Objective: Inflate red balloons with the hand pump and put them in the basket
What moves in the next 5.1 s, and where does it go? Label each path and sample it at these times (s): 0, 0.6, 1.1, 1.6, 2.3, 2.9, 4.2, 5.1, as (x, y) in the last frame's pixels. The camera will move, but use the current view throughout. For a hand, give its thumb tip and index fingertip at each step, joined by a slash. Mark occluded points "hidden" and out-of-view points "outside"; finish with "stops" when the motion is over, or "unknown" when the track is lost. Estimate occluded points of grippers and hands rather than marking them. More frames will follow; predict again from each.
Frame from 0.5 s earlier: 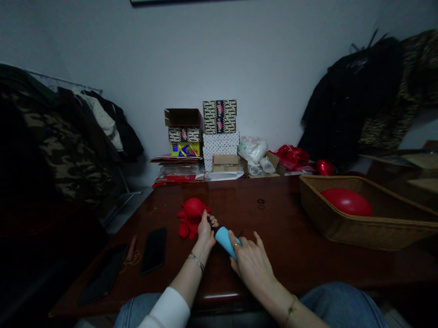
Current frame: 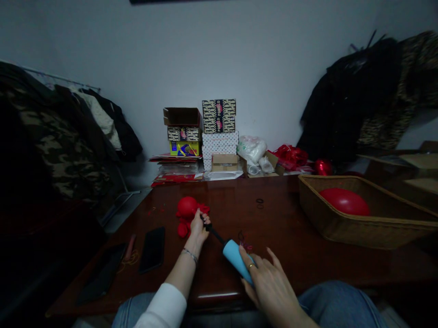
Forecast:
red balloon: (188, 207) (202, 206) (191, 204) (198, 204) (196, 204) (203, 206) (199, 206) (190, 208)
blue hand pump: (235, 256) (228, 241) (234, 254) (235, 248) (236, 253) (238, 251) (241, 254) (245, 263)
left hand: (201, 209)/(201, 214) (214, 210)/(214, 217) (205, 207)/(205, 213) (210, 208)/(211, 214) (210, 209)/(211, 214) (216, 211)/(217, 218) (212, 210)/(213, 216) (206, 209)/(206, 214)
right hand: (248, 277)/(239, 248) (237, 256)/(231, 233) (247, 275)/(238, 247) (245, 266)/(239, 240) (247, 274)/(240, 245) (250, 271)/(242, 244) (254, 273)/(244, 246) (263, 287)/(250, 256)

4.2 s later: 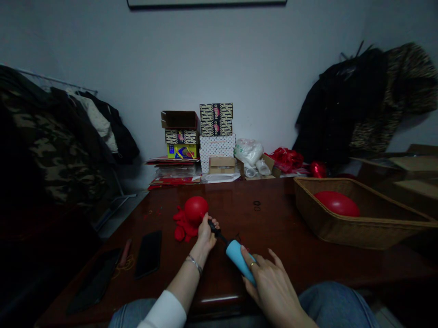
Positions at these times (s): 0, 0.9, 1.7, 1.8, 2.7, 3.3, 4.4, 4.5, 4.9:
red balloon: (196, 209) (187, 211) (200, 210) (198, 211) (198, 213) (189, 209) (197, 212) (194, 211) (186, 210)
blue hand pump: (237, 256) (242, 265) (230, 248) (229, 249) (233, 251) (236, 258) (228, 248) (228, 250) (244, 269)
right hand: (250, 275)/(241, 248) (259, 289)/(246, 259) (239, 265)/(233, 240) (238, 267)/(233, 241) (243, 267)/(236, 243) (250, 280)/(240, 251) (237, 265)/(232, 240) (238, 268)/(232, 242) (263, 295)/(250, 263)

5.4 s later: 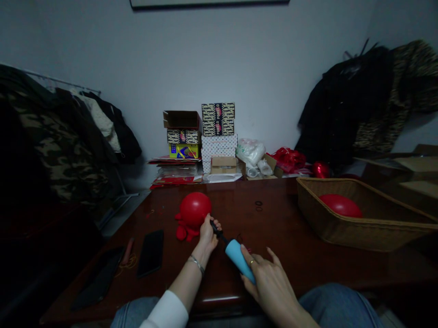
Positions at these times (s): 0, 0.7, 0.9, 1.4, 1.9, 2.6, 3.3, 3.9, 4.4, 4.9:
blue hand pump: (237, 255) (241, 263) (248, 271) (235, 251) (237, 257) (243, 262) (236, 258) (247, 270) (235, 255) (249, 273)
right hand: (249, 274)/(241, 247) (256, 287)/(247, 255) (265, 298)/(253, 264) (244, 269)/(240, 243) (248, 278)/(241, 249) (258, 284)/(248, 254) (248, 278)/(241, 250) (263, 296)/(251, 263) (243, 273)/(240, 246) (268, 302)/(256, 267)

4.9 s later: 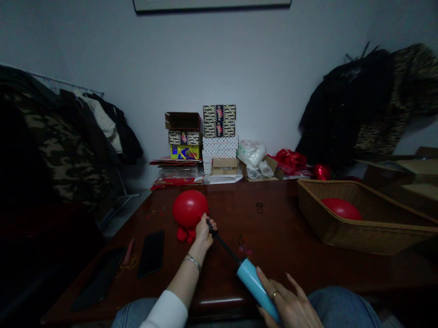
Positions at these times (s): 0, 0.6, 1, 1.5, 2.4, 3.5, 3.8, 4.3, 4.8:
red balloon: (190, 209) (202, 211) (199, 209) (191, 209) (196, 209) (198, 211) (196, 211) (188, 210) (198, 210)
blue hand pump: (250, 275) (238, 256) (236, 257) (249, 276) (233, 255) (234, 254) (235, 257) (252, 276) (239, 257)
left hand: (208, 213)/(208, 218) (219, 219)/(220, 226) (214, 214)/(216, 222) (208, 212)/(209, 218) (211, 212)/(213, 220) (213, 216)/(217, 224) (211, 214)/(215, 223) (204, 211)/(208, 219) (214, 216)/(218, 225)
right hand: (269, 304)/(257, 269) (249, 274)/(243, 248) (248, 279)/(241, 251) (268, 303)/(256, 268) (243, 275)/(238, 246) (246, 274)/(240, 246) (246, 277)/(240, 249) (272, 303)/(258, 268) (251, 276)/(243, 249)

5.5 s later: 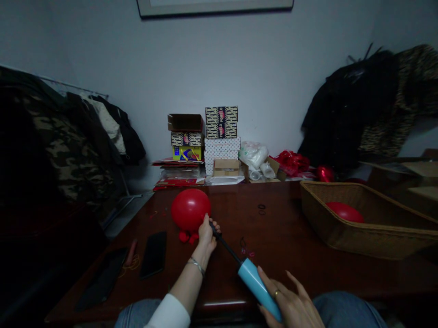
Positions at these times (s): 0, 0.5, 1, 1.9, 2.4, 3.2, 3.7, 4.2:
red balloon: (191, 210) (196, 210) (203, 210) (196, 211) (198, 210) (192, 212) (202, 211) (192, 210)
blue hand pump: (250, 275) (250, 271) (238, 257) (252, 275) (239, 258) (251, 272) (240, 256) (252, 273)
left hand: (208, 212)/(211, 221) (214, 215)/(216, 223) (220, 217)/(221, 226) (214, 216)/(217, 225) (215, 216)/(218, 223) (212, 216)/(214, 225) (219, 218)/(220, 227) (211, 214)/(211, 221)
right hand: (268, 303)/(257, 267) (266, 295)/(254, 263) (249, 275)/(242, 248) (270, 300)/(258, 267) (250, 276)/(243, 248) (268, 296)/(255, 263) (251, 272)/(244, 247) (271, 299)/(258, 266)

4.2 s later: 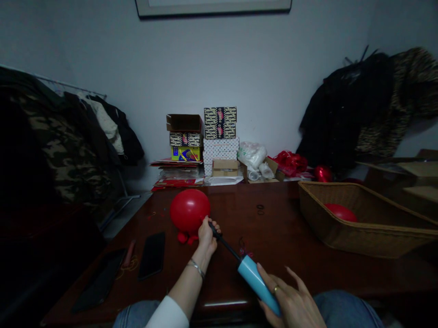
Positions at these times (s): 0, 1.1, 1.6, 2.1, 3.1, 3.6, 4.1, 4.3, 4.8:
red balloon: (190, 210) (188, 212) (190, 213) (200, 214) (201, 216) (197, 213) (191, 213) (193, 209) (203, 210)
blue hand pump: (250, 272) (247, 271) (255, 279) (240, 259) (251, 268) (241, 261) (256, 280) (251, 275) (235, 259)
left hand: (210, 215)/(210, 222) (206, 214)/(209, 222) (208, 215)/(210, 224) (217, 220)/(220, 229) (222, 219)/(225, 228) (218, 217)/(220, 226) (210, 212)/(211, 221) (211, 212)/(213, 221) (216, 213)/(218, 223)
right hand: (269, 298)/(256, 266) (264, 296)/(252, 264) (276, 305)/(261, 272) (252, 278)/(244, 252) (266, 289)/(256, 258) (255, 283)/(247, 253) (278, 310)/(266, 275) (268, 300)/(256, 267) (244, 277)/(240, 250)

